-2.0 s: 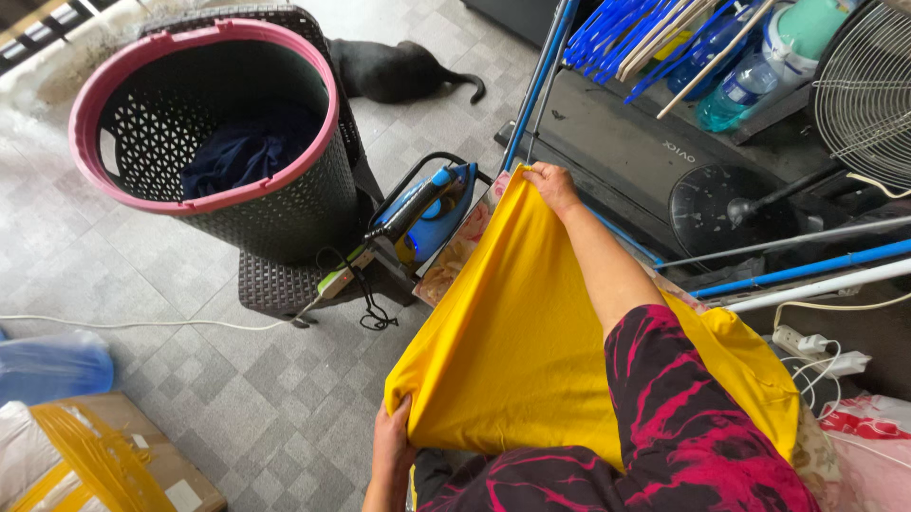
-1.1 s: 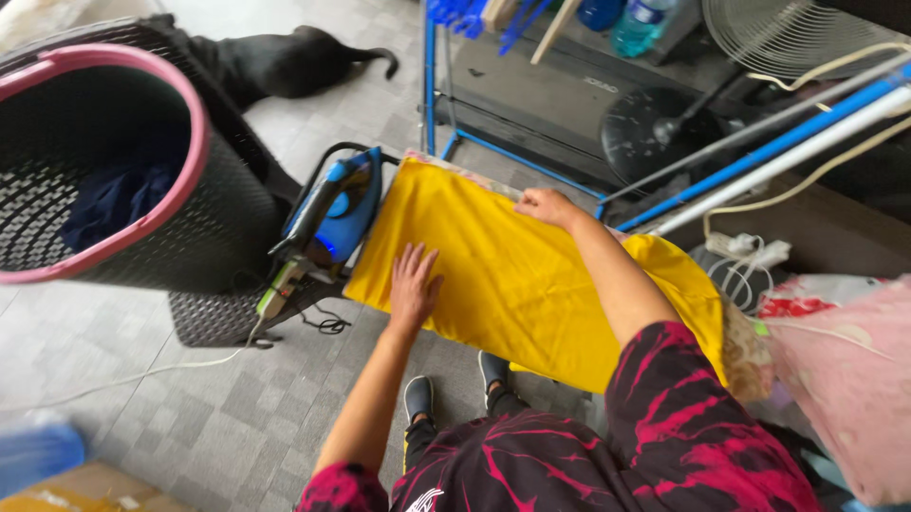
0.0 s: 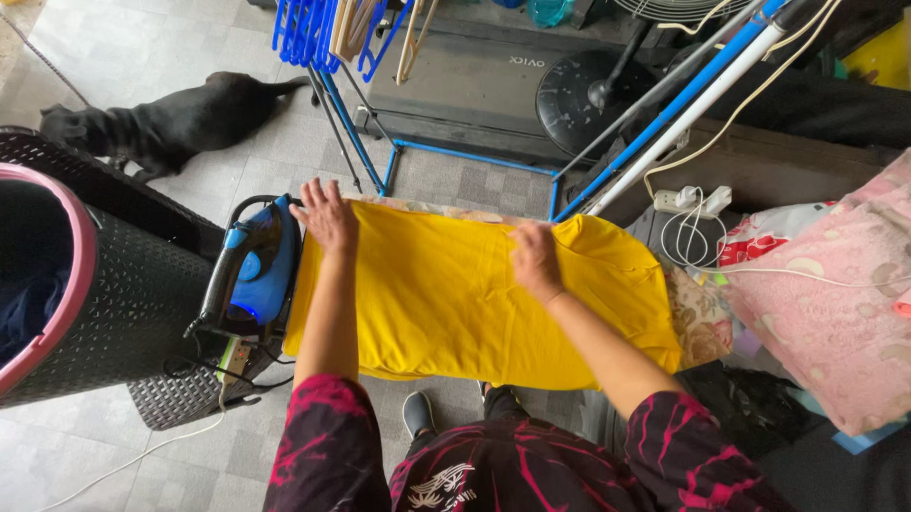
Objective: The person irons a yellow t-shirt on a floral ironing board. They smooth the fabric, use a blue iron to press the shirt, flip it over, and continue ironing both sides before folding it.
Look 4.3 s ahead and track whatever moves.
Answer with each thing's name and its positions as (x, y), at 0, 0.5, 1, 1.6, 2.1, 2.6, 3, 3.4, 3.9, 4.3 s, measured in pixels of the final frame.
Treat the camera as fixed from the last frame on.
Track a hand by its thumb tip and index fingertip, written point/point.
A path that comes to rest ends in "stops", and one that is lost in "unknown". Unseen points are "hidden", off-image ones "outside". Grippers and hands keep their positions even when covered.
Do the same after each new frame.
yellow t-shirt: (477, 299) (480, 295) (504, 303) (501, 292) (500, 286) (502, 282) (501, 286) (502, 297) stops
blue iron: (256, 266) (256, 266) (275, 275) (306, 312) (326, 254) (321, 259) (338, 303) (356, 266) (357, 287) (304, 355)
left hand: (345, 198)/(334, 183) (406, 267)/(388, 238) (269, 265)/(241, 258) (300, 305)/(276, 313) (320, 238)/(296, 249) (318, 244)/(295, 252) (337, 292)/(312, 300) (354, 246)/(329, 254) (359, 268)/(333, 275) (304, 343)/(277, 348)
right hand: (516, 251)/(512, 236) (493, 314)/(515, 277) (436, 331)/(439, 297) (387, 287)/(389, 249) (385, 284)/(389, 247) (386, 283)/(392, 245) (391, 283)/(396, 244) (444, 278)/(455, 243) stops

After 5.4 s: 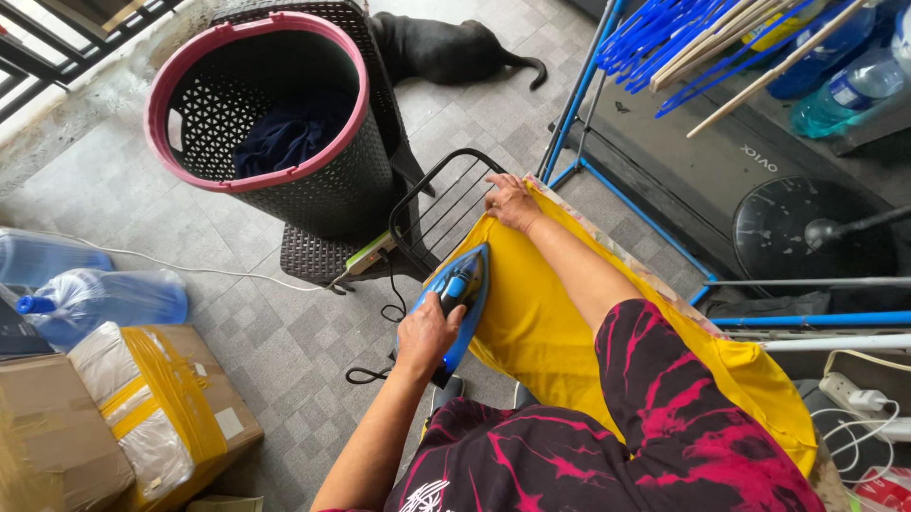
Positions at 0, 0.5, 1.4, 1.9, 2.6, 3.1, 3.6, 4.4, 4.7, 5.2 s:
yellow t-shirt: (576, 341) (618, 351) (636, 374) (617, 384) (621, 389) (624, 389) (619, 405) (610, 362) (633, 377) (635, 366)
blue iron: (453, 306) (446, 315) (569, 334) (632, 343) (675, 366) (680, 372) (666, 394) (692, 427) (736, 466) (798, 494)
left hand: (464, 307)/(436, 304) (448, 315)/(422, 308) (572, 333)/(553, 304) (646, 347)/(631, 314) (693, 372)/(679, 336) (702, 374)/(679, 336) (690, 399)/(670, 358) (718, 432)/(688, 392) (761, 477)/(738, 429) outside/(803, 464)
right hand: (489, 215)/(490, 211) (534, 277)/(549, 247) (763, 407)/(815, 414) (807, 445)/(812, 469) (841, 458)/(838, 465) (839, 455)/(835, 468) (850, 473)/(839, 474) (831, 502)/(825, 507) (837, 509)/(831, 511) (830, 503)/(828, 507)

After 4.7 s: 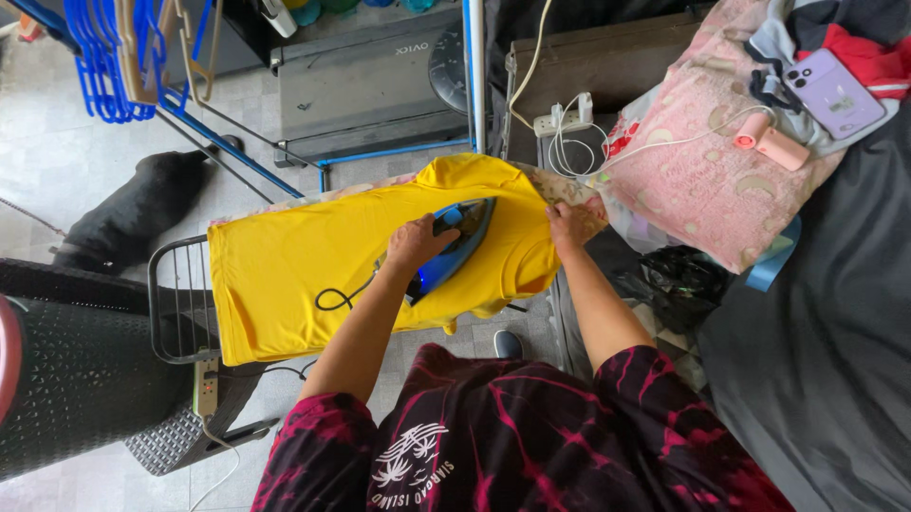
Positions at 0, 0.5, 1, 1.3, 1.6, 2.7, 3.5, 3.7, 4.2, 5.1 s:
yellow t-shirt: (377, 263) (372, 256) (375, 258) (371, 263) (371, 263) (382, 254) (382, 259) (380, 262) (379, 250) (347, 253)
blue iron: (450, 245) (493, 219) (484, 221) (496, 220) (495, 220) (461, 248) (495, 212) (499, 205) (406, 278) (390, 235)
left hand: (457, 235)/(433, 224) (510, 207)/(482, 201) (497, 205)/(469, 201) (510, 212)/(488, 198) (509, 213)/(487, 200) (459, 241)/(439, 236) (504, 199)/(480, 196) (511, 194)/(487, 190) (403, 272)/(383, 271) (385, 219)/(368, 230)
right hand: (542, 200)/(549, 204) (542, 201)/(551, 203) (548, 235)/(554, 214) (560, 219)/(567, 211) (564, 219)/(570, 214) (510, 170)/(519, 180) (537, 205)/(544, 202) (543, 218)/(550, 215) (527, 192)/(537, 177) (430, 245)/(427, 214)

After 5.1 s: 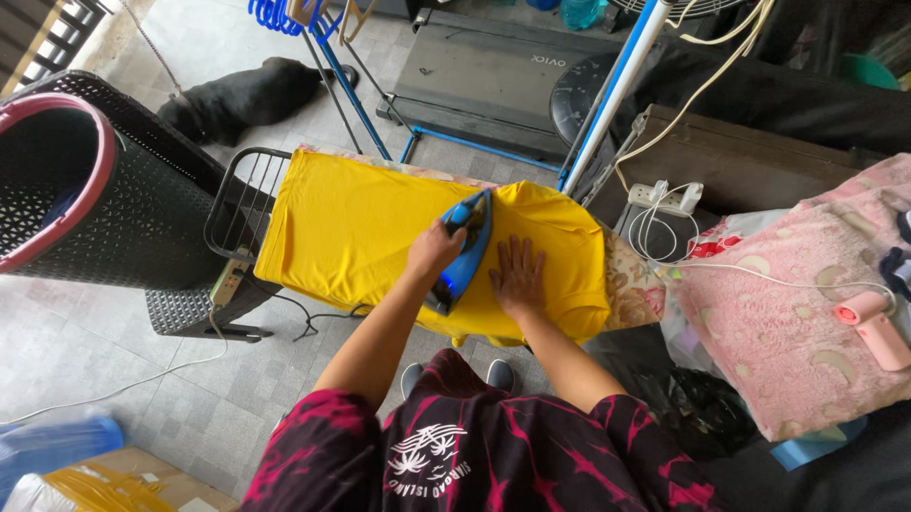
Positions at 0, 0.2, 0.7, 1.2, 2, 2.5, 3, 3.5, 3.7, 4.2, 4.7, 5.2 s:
yellow t-shirt: (413, 242) (415, 244) (449, 253) (432, 245) (444, 244) (414, 238) (406, 244) (418, 253) (439, 252) (443, 247) (451, 249) (454, 255)
blue iron: (460, 246) (467, 232) (422, 221) (384, 225) (420, 273) (438, 277) (442, 242) (317, 282) (333, 251) (310, 253) (312, 207) (370, 223)
left hand: (463, 230)/(442, 231) (468, 214)/(446, 215) (419, 202)/(398, 208) (376, 204)/(357, 215) (413, 260)/(395, 268) (439, 267)/(416, 267) (439, 226)/(417, 224) (294, 273)/(282, 280) (306, 239)/(289, 243) (280, 243)/(264, 242) (284, 183)/(269, 188) (354, 219)/(342, 198)
right hand: (491, 272)/(503, 242) (491, 274)/(501, 244) (488, 275)/(499, 245) (485, 274)/(498, 244) (484, 274)/(496, 243) (483, 275)/(496, 244) (484, 272)/(495, 241) (433, 247)/(440, 218) (406, 249)/(417, 220) (410, 253)/(423, 225) (410, 254)/(422, 225) (519, 268)/(549, 250)

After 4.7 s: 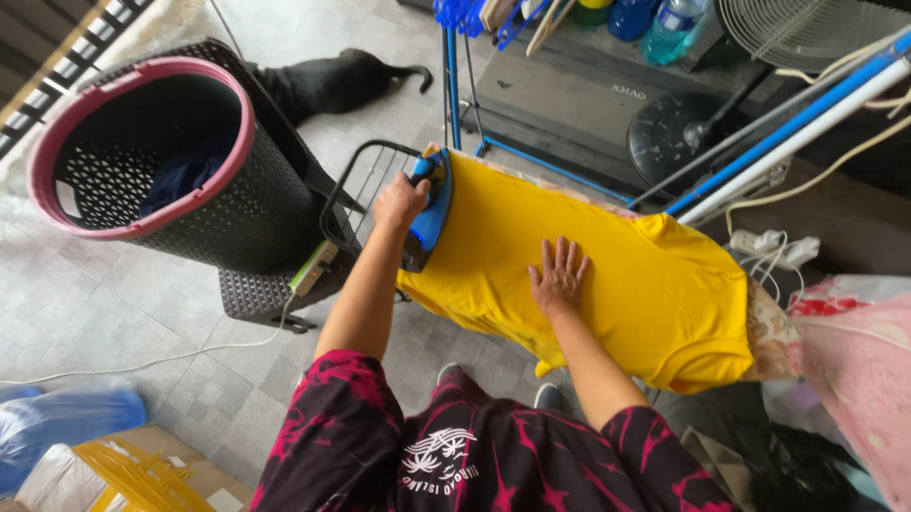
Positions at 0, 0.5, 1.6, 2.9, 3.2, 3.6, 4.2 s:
blue iron: (427, 206) (494, 231) (453, 305) (372, 194) stops
left hand: (428, 182)/(406, 185) (504, 227)/(488, 204) (452, 311)/(449, 283) (453, 167)/(457, 147) (453, 188)/(443, 177) (422, 187)/(430, 171) (451, 177)/(438, 182)
right hand: (530, 266)/(547, 239) (649, 296)/(681, 280) (653, 299)/(687, 285) (733, 285)/(775, 290) (714, 283)/(716, 278) (795, 282)/(786, 269) (757, 249)/(753, 258)

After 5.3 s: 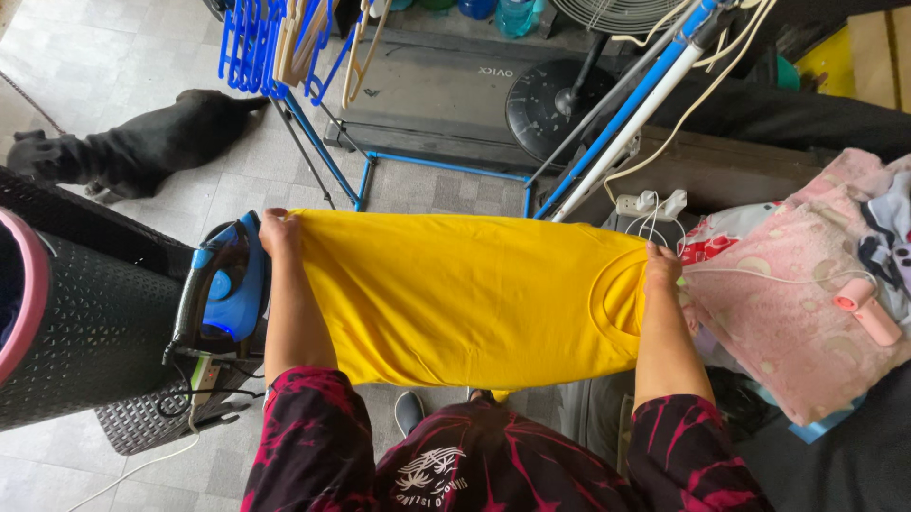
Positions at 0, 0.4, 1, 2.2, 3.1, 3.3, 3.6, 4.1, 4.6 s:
yellow t-shirt: (470, 296) (471, 295) (467, 307) (488, 276) (486, 198) (474, 199) (486, 281) (495, 300) (478, 285)
left hand: (296, 211)/(283, 212) (324, 330)/(321, 315) (321, 348)/(319, 335) (349, 284)/(353, 278) (289, 169)/(274, 155) (265, 181)/(257, 163) (286, 326)/(283, 304) (309, 330)/(309, 323) (312, 237)/(296, 240)
right hand: (646, 235)/(653, 239) (613, 348)/(615, 336) (594, 358)/(596, 339) (667, 288)/(646, 270) (642, 154)/(628, 151) (659, 173)/(656, 159) (675, 303)/(671, 285) (676, 347)/(670, 340) (630, 247)/(650, 244)

